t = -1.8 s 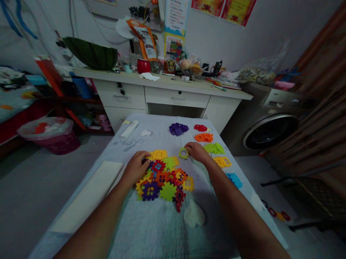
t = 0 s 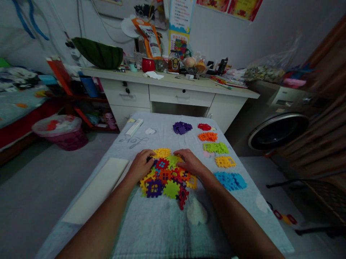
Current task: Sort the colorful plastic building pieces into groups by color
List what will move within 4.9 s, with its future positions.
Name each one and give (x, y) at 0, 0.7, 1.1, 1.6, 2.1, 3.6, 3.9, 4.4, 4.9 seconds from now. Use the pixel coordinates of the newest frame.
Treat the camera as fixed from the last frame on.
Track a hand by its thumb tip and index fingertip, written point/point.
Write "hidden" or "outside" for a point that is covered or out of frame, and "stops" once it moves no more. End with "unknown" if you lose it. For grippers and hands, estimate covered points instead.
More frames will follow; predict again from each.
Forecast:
green square building piece: (173, 160) (210, 145) (211, 147) (210, 147) (210, 147) hidden hidden hidden hidden
yellow square building piece: (178, 159) (178, 159) (178, 159) (178, 159) (180, 157) (219, 161) stops
bunch of multicolored building pieces: (168, 176) (168, 176) (168, 176) (168, 176) (168, 176) (162, 175) (160, 175) (161, 170) (166, 163)
left hand: (153, 159)/(155, 156) (153, 159)/(156, 156) (153, 159)/(156, 156) (153, 159)/(156, 156) (154, 159)/(156, 156) (157, 158)/(157, 154) (157, 158)/(157, 155) (156, 157)/(156, 154) (150, 150)/(153, 151)
right hand: (177, 165)/(173, 155) (209, 148)/(210, 141) (215, 148)/(214, 142) (188, 160)/(183, 154) (186, 163)/(181, 154) (170, 215)/(166, 170) (165, 200)/(164, 173) (163, 174)/(165, 155) (155, 186)/(153, 171)

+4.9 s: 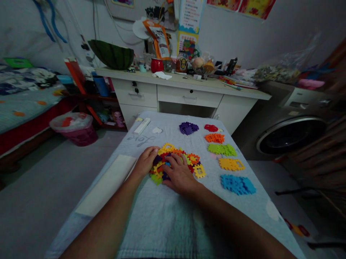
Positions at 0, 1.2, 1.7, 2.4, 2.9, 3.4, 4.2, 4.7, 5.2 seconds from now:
orange open-frame building piece: (194, 158) (195, 158) (202, 155) (213, 136) (212, 137) hidden hidden hidden hidden
green square building piece: hidden (185, 161) (185, 161) (185, 161) (185, 161) (185, 160) (211, 146) (222, 147) (218, 147)
left hand: (158, 149)/(161, 149) (162, 156)/(163, 153) stops
right hand: (162, 185)/(160, 169) (199, 156)/(197, 158) (203, 156)/(203, 148) (216, 139)/(213, 132) (216, 135)/(211, 129) (187, 162)/(185, 151) (212, 143)/(211, 141) (228, 143)/(225, 141) (220, 146)/(219, 143)

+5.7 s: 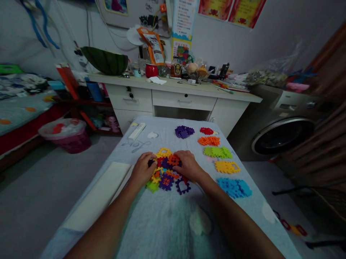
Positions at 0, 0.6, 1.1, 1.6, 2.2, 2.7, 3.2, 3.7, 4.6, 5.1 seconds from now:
orange window building piece: (174, 160) (195, 158) (199, 163) (227, 160) (231, 165) (232, 162) (227, 162) (227, 162) (209, 139) (210, 140)
right hand: (174, 168)/(173, 156) (198, 154)/(196, 155) (200, 167)/(196, 159) (225, 165)/(220, 155) (236, 165)/(229, 155) (234, 165)/(227, 156) (233, 167)/(226, 157) (232, 166)/(228, 162) (212, 141)/(211, 137) (190, 165)/(190, 158)

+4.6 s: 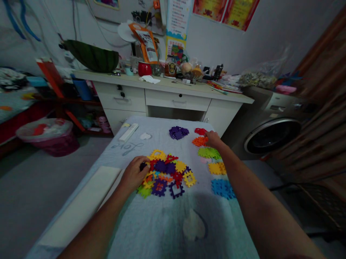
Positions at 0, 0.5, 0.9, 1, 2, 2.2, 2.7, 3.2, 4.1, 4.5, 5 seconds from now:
yellow square building piece: (180, 166) (180, 166) (182, 164) (186, 162) (219, 167) (222, 168) (222, 168) hidden hidden hidden hidden
yellow open-frame building piece: (189, 179) (189, 179) (189, 179) (189, 179) (189, 179) (189, 179) (191, 178) (218, 166) (221, 168) hidden hidden
right hand: (206, 142)/(205, 137) (184, 168)/(184, 159) (186, 169)/(182, 160) (191, 168)/(186, 158) (220, 170)/(214, 162) (195, 181)/(191, 170) (194, 184)/(188, 170) (220, 171)/(219, 161) (192, 168)/(191, 163) (195, 165)/(196, 161) (194, 172)/(194, 162)

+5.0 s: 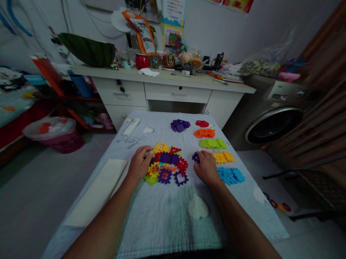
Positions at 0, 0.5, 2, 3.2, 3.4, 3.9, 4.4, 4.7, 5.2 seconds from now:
purple window building piece: (196, 157) (191, 151) (179, 125) hidden hidden hidden hidden hidden hidden
red triangular building piece: (175, 150) (175, 150) (175, 149) (196, 124) (198, 120) (198, 122) (198, 122) hidden hidden
purple square building piece: (165, 158) (165, 158) (165, 158) (165, 158) (165, 158) (165, 158) (165, 158) (168, 159) (173, 149)
right hand: (196, 162)/(197, 152) (192, 156)/(190, 149) (179, 153)/(174, 147) unknown

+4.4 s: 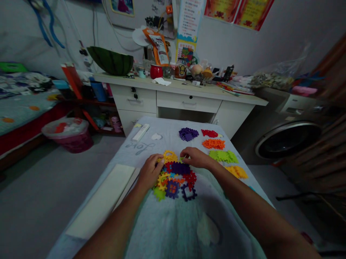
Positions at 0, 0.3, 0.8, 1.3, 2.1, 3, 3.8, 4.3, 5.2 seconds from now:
purple square building piece: (176, 168) (178, 170) (184, 160) (190, 158) (193, 135) (192, 133) hidden hidden hidden
purple square building piece: (185, 169) (185, 169) (185, 169) (185, 169) (185, 169) (185, 169) (185, 160) (191, 156) (194, 132)
right hand: (184, 161)/(181, 159) (180, 177)/(176, 165) (188, 158)/(187, 158) (196, 163)/(190, 156) (195, 139)/(196, 136) (194, 147)/(192, 142) (188, 163)/(185, 161) (192, 156)/(193, 148) (196, 137)/(196, 133)

